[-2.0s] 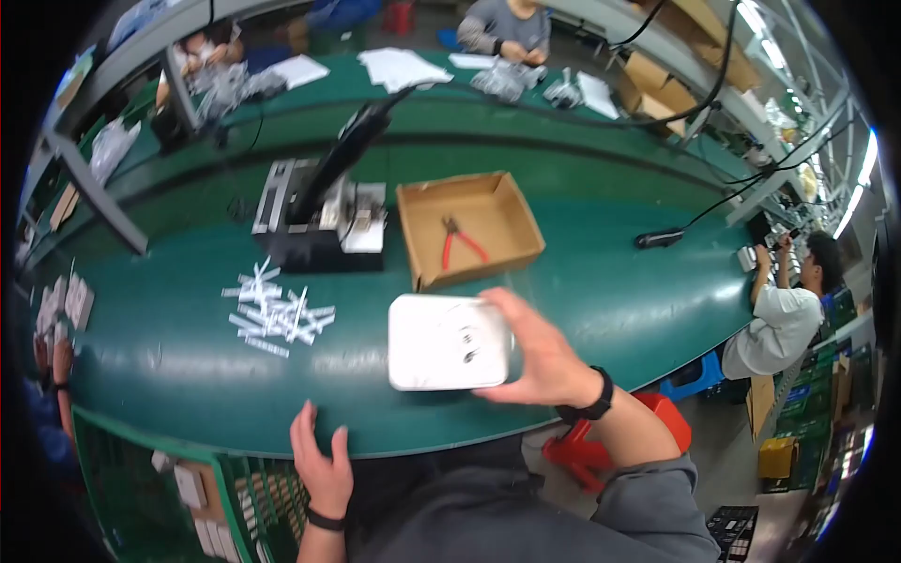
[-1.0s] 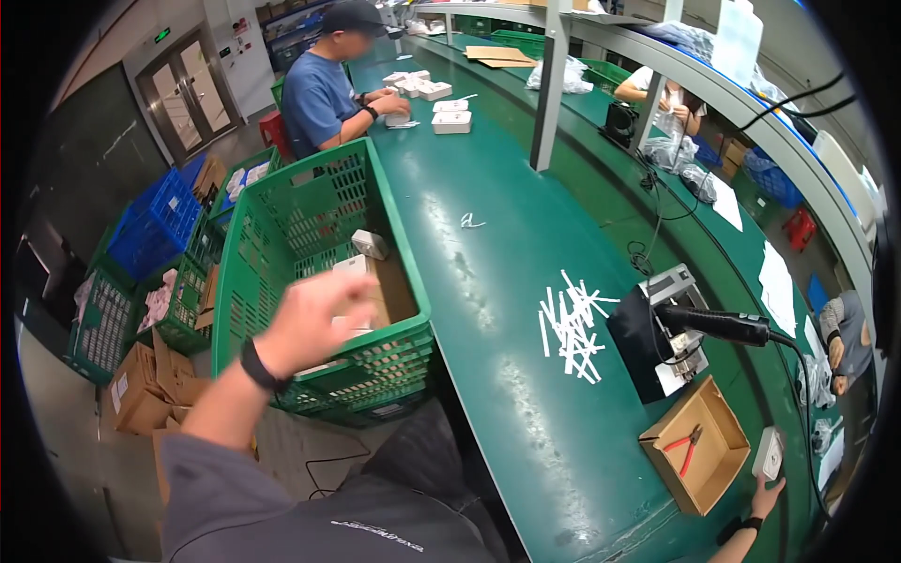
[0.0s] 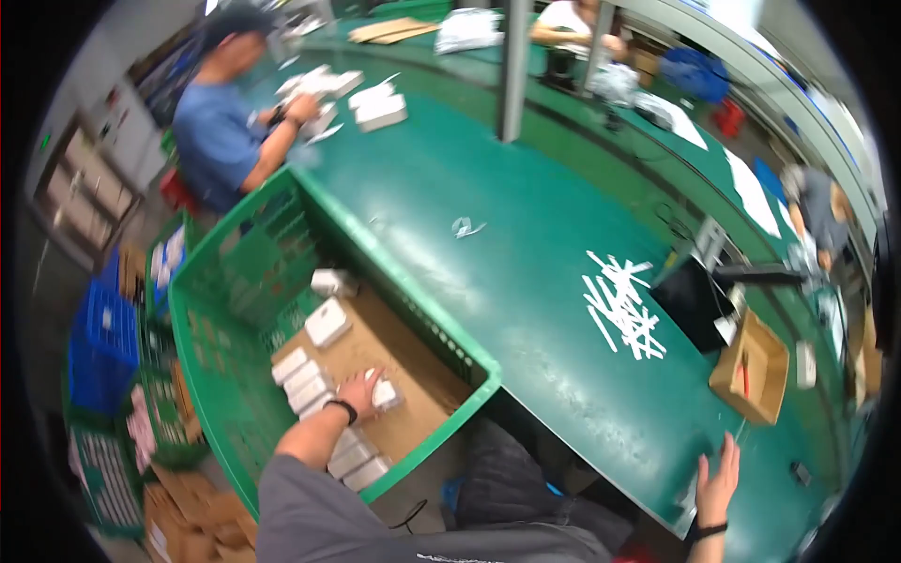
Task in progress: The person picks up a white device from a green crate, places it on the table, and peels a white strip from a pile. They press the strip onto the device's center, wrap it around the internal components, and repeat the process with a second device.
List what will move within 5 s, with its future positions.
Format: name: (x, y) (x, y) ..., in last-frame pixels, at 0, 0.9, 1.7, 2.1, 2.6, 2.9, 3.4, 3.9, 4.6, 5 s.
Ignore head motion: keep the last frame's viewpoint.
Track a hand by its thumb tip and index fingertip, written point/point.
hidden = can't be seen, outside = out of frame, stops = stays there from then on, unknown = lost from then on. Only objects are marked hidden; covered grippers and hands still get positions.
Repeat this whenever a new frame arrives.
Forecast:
white square device: (386, 397) (567, 453) (656, 415) (664, 417) (673, 412) stops
white square device: (374, 380) (618, 451) (715, 434) (709, 440) (711, 432) stops
white square device: (366, 474) (366, 474) (366, 474) (366, 474) (366, 474) (366, 474) (366, 474) (350, 460) (303, 413) (605, 505)
white square device: (353, 460) (353, 460) (353, 460) (353, 460) (353, 460) (353, 460) (353, 460) (342, 432) (314, 343) (645, 483)
left hand: (377, 415)/(379, 369) (551, 469)/(551, 398) (655, 405)/(644, 381) (631, 447)/(630, 404) (286, 265)/(289, 256) (337, 435)/(323, 405) (360, 473)/(344, 430) (337, 422)/(323, 407) (255, 405)/(198, 291) (607, 520)/(612, 429)
right hand: (704, 461)/(729, 433) (625, 504)/(600, 438) (680, 448)/(719, 427) (667, 472)/(708, 451) (654, 490)/(665, 476) (619, 478)/(622, 470) (622, 474)/(627, 469) (609, 477)/(621, 462) (667, 476)/(675, 466) (635, 513)/(639, 461)

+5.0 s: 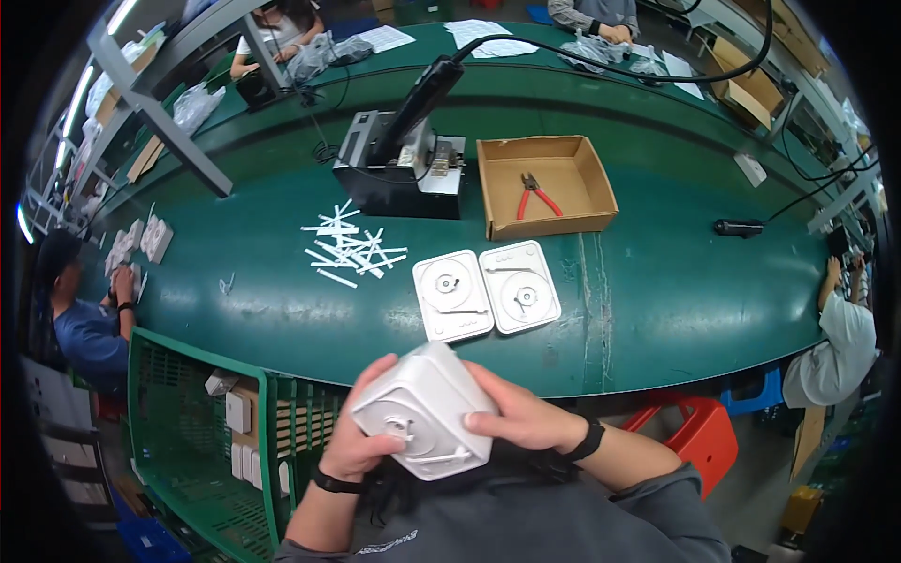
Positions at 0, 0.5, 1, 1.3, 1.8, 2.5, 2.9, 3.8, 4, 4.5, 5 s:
white square device: (410, 429) (396, 375) (386, 323) (388, 320) (432, 296) (440, 277) stops
white square device: (452, 386) (576, 326) (584, 271) (581, 267) (619, 276) (625, 268) stops
thin white strip: (336, 277) (336, 277) (336, 277) (336, 277) (336, 277) (336, 277) (341, 280) (401, 366) (401, 372) (466, 373) (464, 358)
left hand: (408, 445)/(389, 355) (376, 379)/(379, 338) (370, 326)/(338, 300) (404, 369)/(357, 323) (443, 357)/(408, 288) (419, 319)/(393, 266) (356, 294)/(340, 274) (407, 401)/(402, 386) (410, 402)/(404, 390) (434, 366)/(426, 347) (455, 349)/(460, 353)
right hand: (456, 422)/(446, 365) (564, 370)/(583, 309) (576, 304)/(603, 261) (566, 321)/(588, 279) (594, 332)/(619, 299) (504, 342)/(508, 296) (461, 326)/(452, 282) (421, 371)/(420, 350) (414, 370)/(425, 373) (455, 356)/(447, 356) (466, 368)/(459, 373)

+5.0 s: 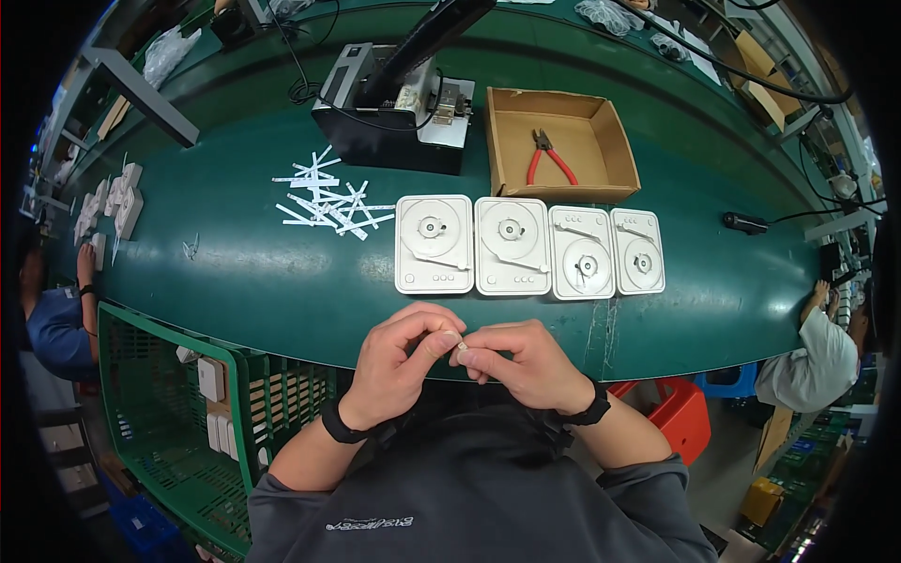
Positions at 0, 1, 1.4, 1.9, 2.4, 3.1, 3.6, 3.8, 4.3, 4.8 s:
white square device: (434, 245) (423, 272) (418, 305) (387, 287) (430, 318) (435, 317) (453, 336) (457, 339) stops
thin white strip: (463, 348) (457, 318) (458, 337) (458, 359) (451, 332) (449, 336) (470, 351) (478, 354) (482, 360) (501, 360)
left hand: (451, 333)/(456, 336) (425, 269)/(425, 261) (426, 346)/(417, 315) (383, 322)/(373, 294) (430, 341)/(424, 332) (439, 345)/(437, 336) (462, 363)/(460, 356) (466, 365)/(466, 357) (464, 367)/(467, 359) (467, 370)/(469, 364)
right hand: (463, 355)/(453, 358) (461, 329)/(462, 318) (448, 330)/(452, 320) (464, 370)/(461, 360) (458, 342)/(454, 331) (456, 342)/(455, 330) (487, 354)/(480, 345) (496, 357)/(490, 350) (498, 364)/(490, 358) (502, 367)/(498, 362)

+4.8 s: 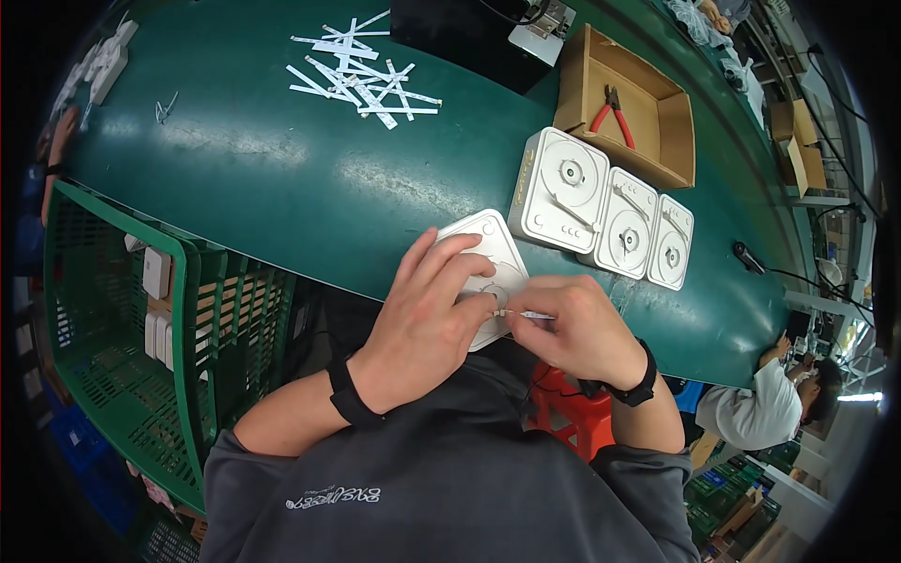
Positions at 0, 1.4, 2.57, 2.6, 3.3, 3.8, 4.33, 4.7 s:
thin white strip: (527, 315) (507, 321) (491, 312) (496, 315) (486, 306) (498, 315) (527, 305) (522, 290)
left hand: (476, 315)/(482, 309) (470, 318)/(483, 316) (457, 312)/(467, 300) (461, 313)/(471, 301) (464, 308)/(472, 299) (466, 307)/(475, 266) stops
right hand: (518, 322)/(513, 315) (507, 327)/(509, 324) (491, 312)/(495, 301) (493, 314)/(498, 302) (506, 318)/(503, 306) (540, 309)/(546, 320) (531, 298)/(531, 321) (529, 279)/(533, 297)

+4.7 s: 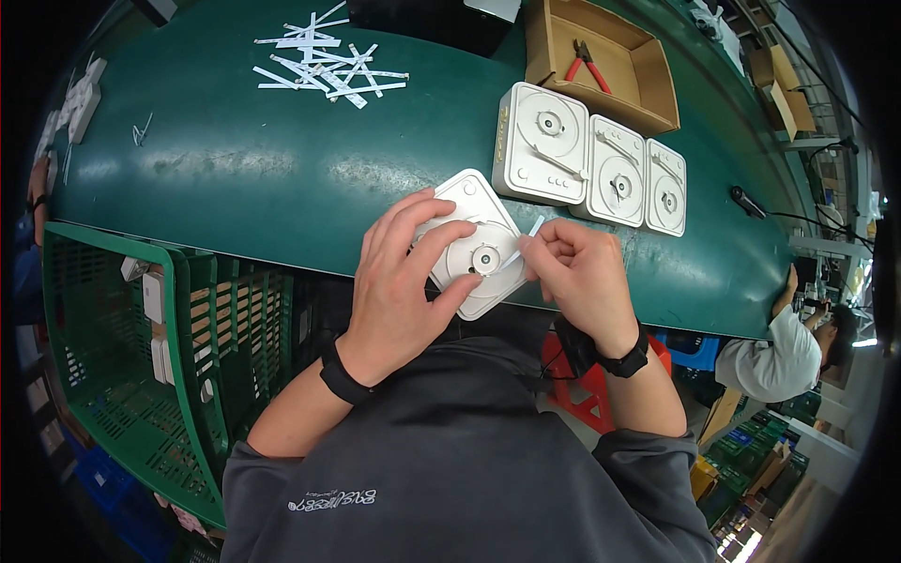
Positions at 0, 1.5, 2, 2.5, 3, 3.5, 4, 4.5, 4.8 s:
thin white strip: (517, 252) (489, 250) (483, 251) stops
left hand: (465, 279)/(467, 232) (469, 278)/(461, 258) (455, 277)/(460, 265) (458, 262)/(461, 254) (450, 270)/(462, 263) (443, 270)/(462, 260) (444, 264)/(464, 254) stops
right hand: (523, 240)/(530, 258) (498, 249)/(494, 237) (499, 249)/(491, 238) (496, 248)/(488, 237) (512, 266)/(502, 250) (507, 273)/(496, 249) (508, 267)/(497, 247) stops

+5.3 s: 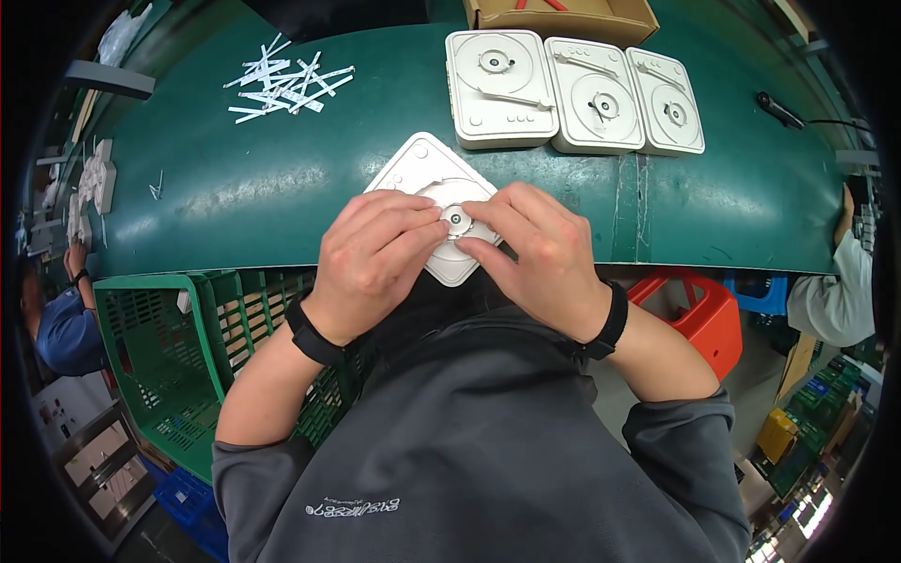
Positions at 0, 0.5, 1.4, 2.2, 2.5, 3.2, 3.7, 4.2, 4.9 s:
white square device: (436, 210) (436, 214) (452, 225) (437, 224) (446, 226) (442, 220) stops
thin white strip: (458, 207) (459, 211) (463, 225) (460, 218) (460, 218) (460, 218) (461, 217) stops
left hand: (430, 243)/(444, 228) (451, 277)/(450, 226) (476, 305)/(463, 258) (453, 299)/(444, 252) (450, 301)/(456, 256) (443, 295)/(438, 249) (433, 248)/(438, 235) (428, 249)/(443, 235) (429, 241)/(444, 226)
right hand: (470, 246)/(468, 213) (472, 249)/(469, 218) (487, 273)/(469, 215) (493, 278)/(487, 207) (489, 288)/(479, 224) (487, 297)/(470, 243) (483, 273)/(463, 236) (484, 270)/(464, 238) (482, 261)/(463, 233)

